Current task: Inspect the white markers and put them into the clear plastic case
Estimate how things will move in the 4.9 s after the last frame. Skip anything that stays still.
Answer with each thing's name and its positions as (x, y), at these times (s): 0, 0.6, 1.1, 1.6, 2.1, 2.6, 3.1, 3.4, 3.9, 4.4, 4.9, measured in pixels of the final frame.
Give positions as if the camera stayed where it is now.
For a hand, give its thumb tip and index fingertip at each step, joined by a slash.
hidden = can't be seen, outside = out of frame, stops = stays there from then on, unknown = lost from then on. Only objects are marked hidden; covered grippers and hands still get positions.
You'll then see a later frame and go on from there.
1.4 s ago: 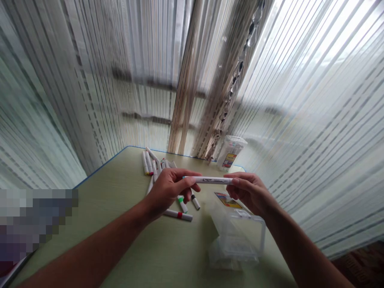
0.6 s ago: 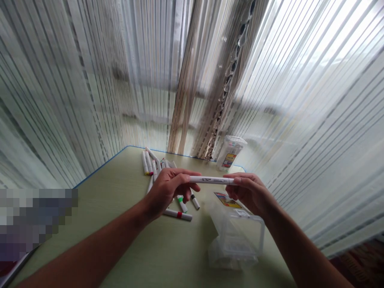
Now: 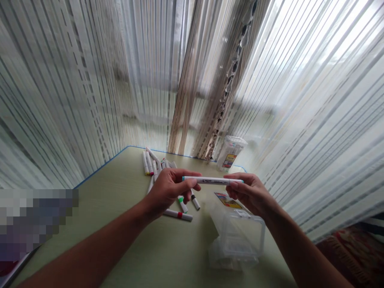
left hand: (200, 181)/(203, 176) (198, 177)/(203, 176) (196, 177)/(201, 176) (199, 180)/(201, 176) (193, 176)/(201, 175) (193, 178)/(201, 174) (191, 177)/(201, 175) (188, 176)/(199, 174) (186, 174)/(199, 175) (195, 177)/(199, 176) (203, 182)/(201, 179)
right hand: (232, 184)/(225, 179) (233, 178)/(225, 179) (233, 185)/(226, 179) (232, 182)/(225, 179) (233, 179)/(225, 179) (235, 185)/(226, 179) (236, 181)/(226, 179) (239, 186)/(226, 178) (242, 185)/(227, 180) (235, 185)/(227, 181) (226, 185)/(224, 182)

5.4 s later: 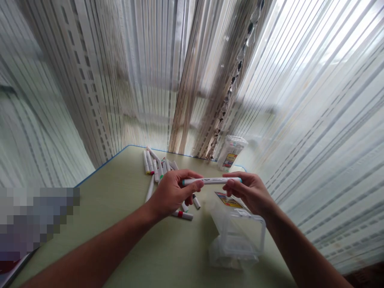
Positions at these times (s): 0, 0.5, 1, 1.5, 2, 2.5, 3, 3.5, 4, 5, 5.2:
left hand: (205, 182)/(203, 180) (204, 181)/(204, 179) (199, 174)/(201, 173) (192, 168)/(199, 171) (197, 170)/(201, 173) (204, 181)/(201, 179) (205, 185)/(202, 183) (203, 181)/(201, 178) (202, 182)/(203, 178) (203, 183)/(202, 181) (204, 183)/(202, 181)
right hand: (228, 181)/(222, 177) (226, 182)/(222, 180) (231, 178)/(224, 175) (237, 177)/(226, 172) (235, 176)/(227, 172) (231, 182)/(228, 178) stops

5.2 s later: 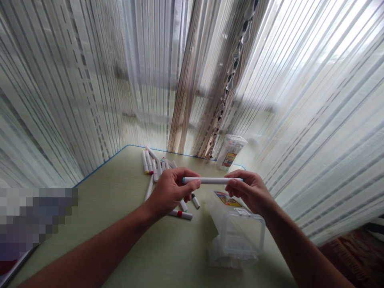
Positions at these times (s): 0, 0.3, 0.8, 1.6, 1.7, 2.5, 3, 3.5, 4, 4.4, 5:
left hand: (203, 182)/(201, 181) (199, 179)/(200, 179) (203, 185)/(201, 181) (200, 180)/(201, 179) (199, 180)/(201, 179) (201, 181)/(202, 180) (194, 176)/(202, 176) (193, 176)/(201, 176) (202, 186)/(200, 183) (202, 180)/(201, 179) (195, 174)/(201, 175)
right hand: (229, 181)/(226, 180) (230, 179)/(226, 179) (230, 180)/(226, 179) (231, 179)/(227, 179) (231, 179)/(226, 179) (230, 179)/(226, 178) (236, 178)/(226, 175) (236, 178)/(226, 175) (226, 184)/(225, 181) (229, 180)/(225, 178) (235, 177)/(226, 174)

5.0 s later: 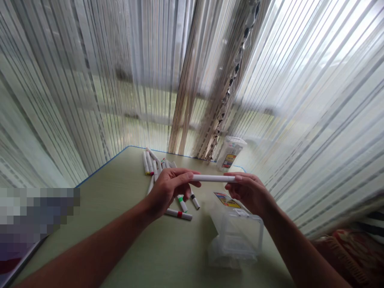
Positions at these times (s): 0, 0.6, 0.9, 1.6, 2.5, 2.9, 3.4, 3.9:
left hand: (195, 175)/(201, 176) (197, 173)/(200, 174) (203, 181)/(202, 179) (204, 181)/(202, 180) (199, 178)/(200, 177) (204, 184)/(200, 180) (195, 176)/(199, 177) (189, 172)/(199, 176)
right hand: (235, 178)/(225, 175) (234, 177)/(225, 174) (229, 180)/(225, 177) (226, 181)/(223, 179) (228, 179)/(223, 176) (226, 182)/(223, 178) (229, 180)/(223, 176) (234, 177)/(223, 174)

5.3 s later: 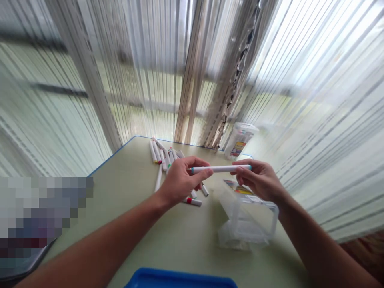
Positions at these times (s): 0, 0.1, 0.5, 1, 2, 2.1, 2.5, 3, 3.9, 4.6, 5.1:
left hand: (216, 172)/(210, 169) (215, 171)/(211, 168) (208, 163)/(211, 163) (216, 175)/(212, 171) (201, 158)/(207, 159) (200, 157)/(206, 158) (208, 160)/(210, 161) (216, 172)/(210, 170) (203, 156)/(208, 160) (215, 170)/(212, 168) (210, 163)/(211, 160)
right hand: (237, 169)/(233, 165) (238, 168)/(233, 164) (242, 165)/(234, 163) (236, 173)/(233, 169) (246, 161)/(234, 159) (248, 160)/(235, 158) (246, 159)/(235, 159) (235, 169)/(232, 166) (245, 161)/(233, 159) (235, 172)/(231, 166) (242, 163)/(233, 161)

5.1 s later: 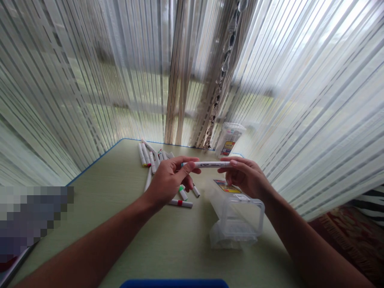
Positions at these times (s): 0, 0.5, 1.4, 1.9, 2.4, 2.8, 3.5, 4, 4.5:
left hand: (198, 164)/(200, 161) (203, 174)/(198, 169) (191, 159)/(197, 160) (188, 157)/(193, 158) (192, 157)/(192, 159) (192, 159)/(192, 160) stops
right hand: (229, 162)/(222, 160) (223, 169)/(219, 165) (229, 162)/(223, 161) (231, 160)/(226, 159) stops

